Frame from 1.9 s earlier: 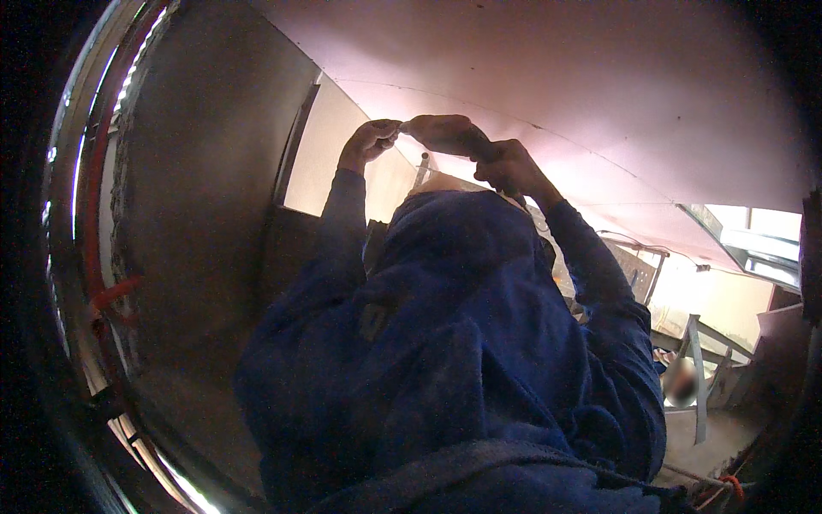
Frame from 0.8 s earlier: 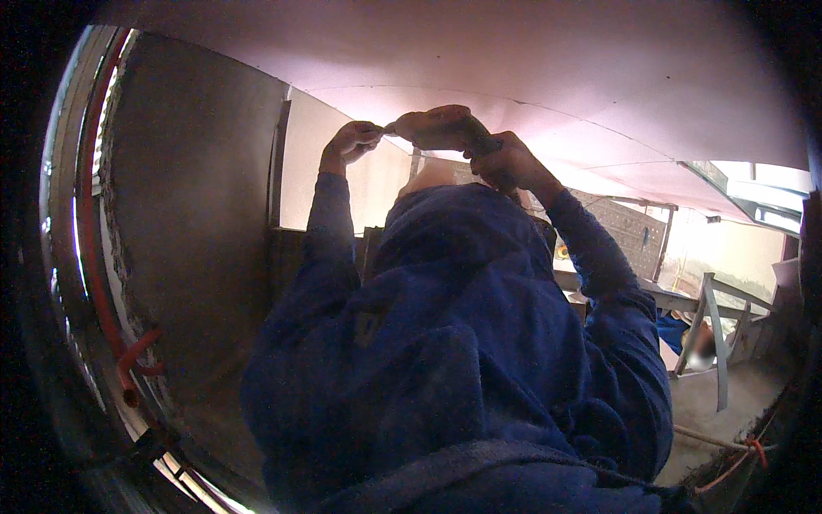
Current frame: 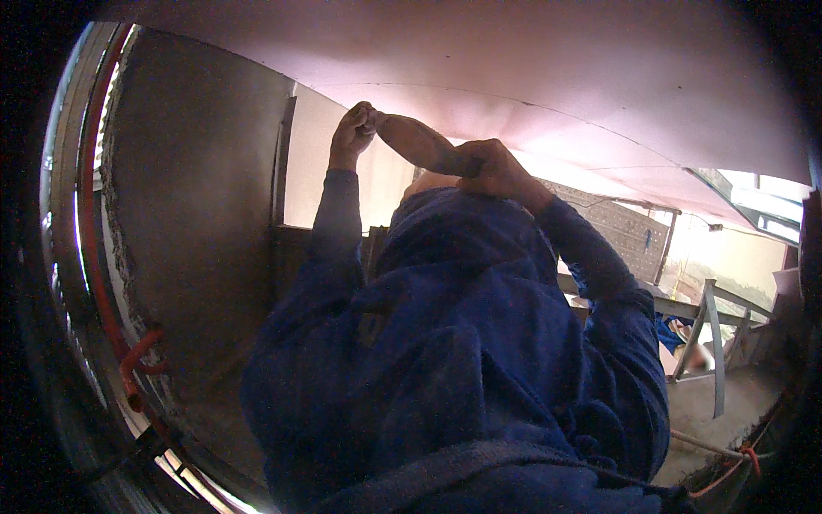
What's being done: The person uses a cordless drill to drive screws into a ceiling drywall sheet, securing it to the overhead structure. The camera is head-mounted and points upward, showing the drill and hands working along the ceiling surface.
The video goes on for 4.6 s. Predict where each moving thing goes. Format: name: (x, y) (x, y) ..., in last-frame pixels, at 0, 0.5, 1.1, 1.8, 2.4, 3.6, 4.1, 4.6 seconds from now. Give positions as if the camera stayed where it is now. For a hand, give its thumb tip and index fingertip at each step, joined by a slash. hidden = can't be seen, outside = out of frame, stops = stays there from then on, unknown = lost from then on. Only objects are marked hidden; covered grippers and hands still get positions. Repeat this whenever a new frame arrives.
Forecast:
orange and black power drill: (421, 144) (397, 145) (386, 139) (377, 138) (378, 135) stops
small dark drywall screw: (380, 106) (377, 93) (378, 87) stops
left hand: (362, 111)/(370, 110) (377, 92)/(385, 100) (377, 89)/(384, 92) (359, 101)/(379, 108) (360, 130)/(371, 154) (360, 124)/(366, 148) (361, 125)/(366, 146) (362, 124)/(372, 144)
right hand: (461, 186)/(449, 163) (431, 167)/(424, 159) (419, 168)/(418, 155) (377, 132)/(378, 118) (395, 176)/(401, 162) (392, 168)/(398, 158) (394, 167)/(399, 159) (394, 168)/(400, 151)

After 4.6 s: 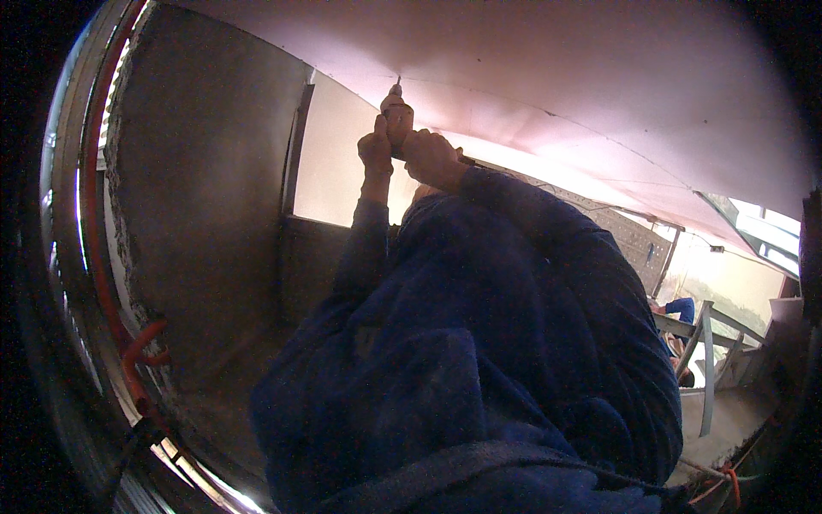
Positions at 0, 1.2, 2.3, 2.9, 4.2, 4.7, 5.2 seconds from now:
orange and black power drill: (399, 126) (488, 151) (553, 185) (550, 188) (533, 184) (546, 180) (544, 181)
small dark drywall screw: hidden hidden (506, 122) hidden hidden (536, 110) (536, 112)
left hand: (380, 117)/(389, 138) (433, 139)/(439, 141) (503, 104)/(506, 112) (512, 110)/(515, 125) (524, 118)/(526, 125) (537, 113)/(540, 121) (534, 113)/(539, 119)
right hand: (411, 166)/(419, 150) (503, 189)/(512, 177) (553, 234)/(563, 222) (549, 233)/(558, 221) (542, 225)/(552, 217) (545, 217)/(561, 214) (546, 220)/(558, 213)

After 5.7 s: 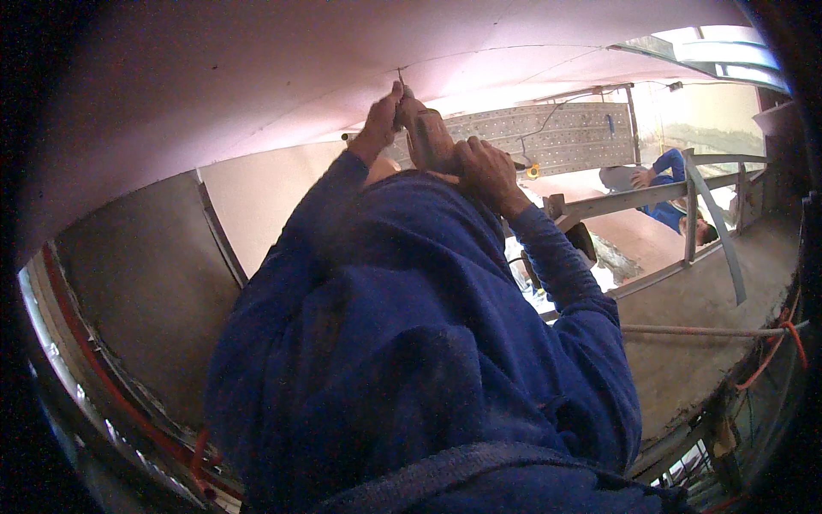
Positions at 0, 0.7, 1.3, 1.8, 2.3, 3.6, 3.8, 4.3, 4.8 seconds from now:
left hand: (398, 84)/(410, 101) (422, 102)/(425, 112) (420, 97)/(425, 105) (420, 92)/(426, 100) (420, 91)/(426, 100) (416, 92)/(422, 100) (416, 91)/(423, 98) (416, 93)/(421, 101) (414, 89)/(420, 92)
right hand: (452, 170)/(465, 156) (451, 168)/(463, 155) (449, 159)/(462, 151) (469, 157)/(467, 145) (470, 156)/(464, 144) (465, 159)/(461, 144) (464, 156)/(460, 144) stops

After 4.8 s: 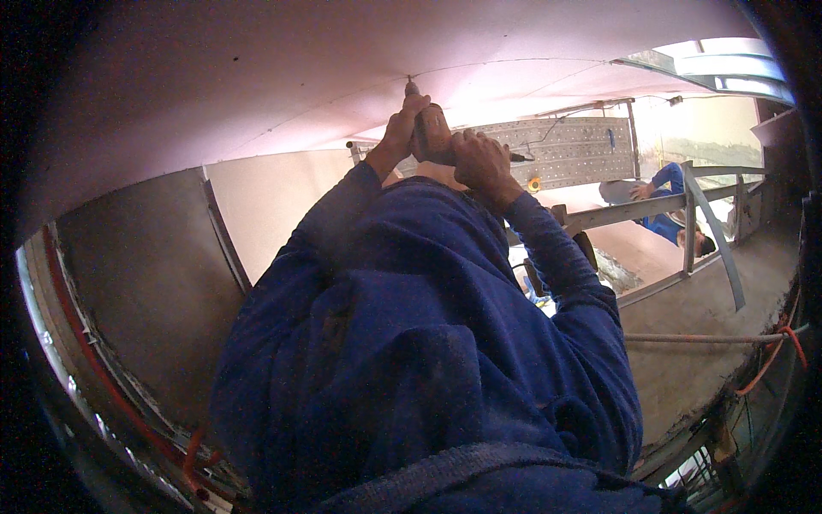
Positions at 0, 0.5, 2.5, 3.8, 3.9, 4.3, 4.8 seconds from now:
orange and black power drill: (434, 131) (464, 130) (578, 134) (568, 123) stops
small dark drywall screw: hidden (421, 145) (541, 63) (527, 59) (527, 58) (539, 58) (569, 61)
left hand: (423, 98)/(428, 101) (420, 129)/(425, 132) (543, 61)/(548, 69) (526, 57)/(533, 63) (527, 58)/(533, 64) (540, 61)/(547, 74) (557, 76)/(566, 94)
right hand: (465, 161)/(463, 148) (481, 177)/(486, 164) (557, 170)/(556, 167) (559, 139)/(561, 131) (558, 139)/(560, 131) (565, 138)/(566, 132) (568, 136)/(569, 127)

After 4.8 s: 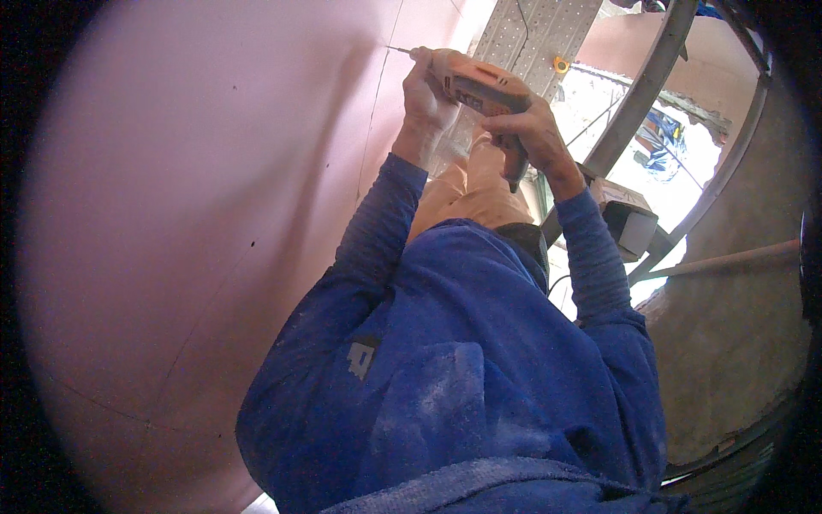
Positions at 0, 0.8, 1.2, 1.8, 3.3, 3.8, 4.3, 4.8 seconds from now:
orange and black power drill: (483, 85) (470, 80) (470, 76) (486, 83) (483, 103) (482, 104) (483, 102) (478, 98)
left hand: (415, 49)/(445, 52) (405, 47)/(430, 47) (397, 47)/(422, 45) (391, 52)/(398, 47) (400, 53)/(407, 49) (402, 53)/(411, 50) (402, 55)/(411, 48) (397, 50)/(403, 47)
right hand: (489, 124)/(486, 91) (478, 118)/(475, 82) (480, 112)/(477, 78) (494, 122)/(494, 87) (493, 149)/(495, 115) (490, 152)/(494, 116) (490, 150)/(495, 111) (487, 146)/(490, 103)

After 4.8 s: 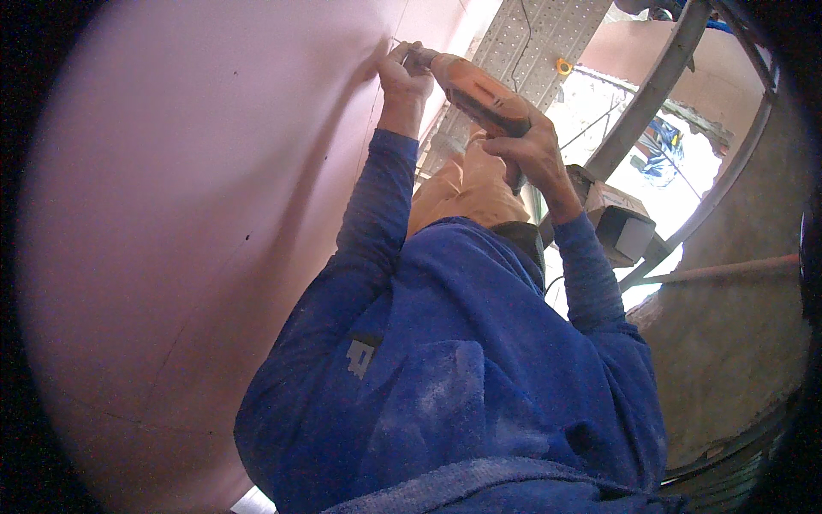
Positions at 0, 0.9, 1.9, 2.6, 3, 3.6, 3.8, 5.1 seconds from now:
left hand: (401, 43)/(408, 40) (392, 44)/(403, 40) (392, 45)/(403, 43) (393, 45)/(401, 43) (392, 45)/(401, 41) (415, 55)/(439, 53) stops
right hand: (490, 145)/(494, 102) (494, 138)/(494, 106) (500, 131)/(495, 94) (501, 134)/(495, 96) (498, 133)/(492, 99) stops

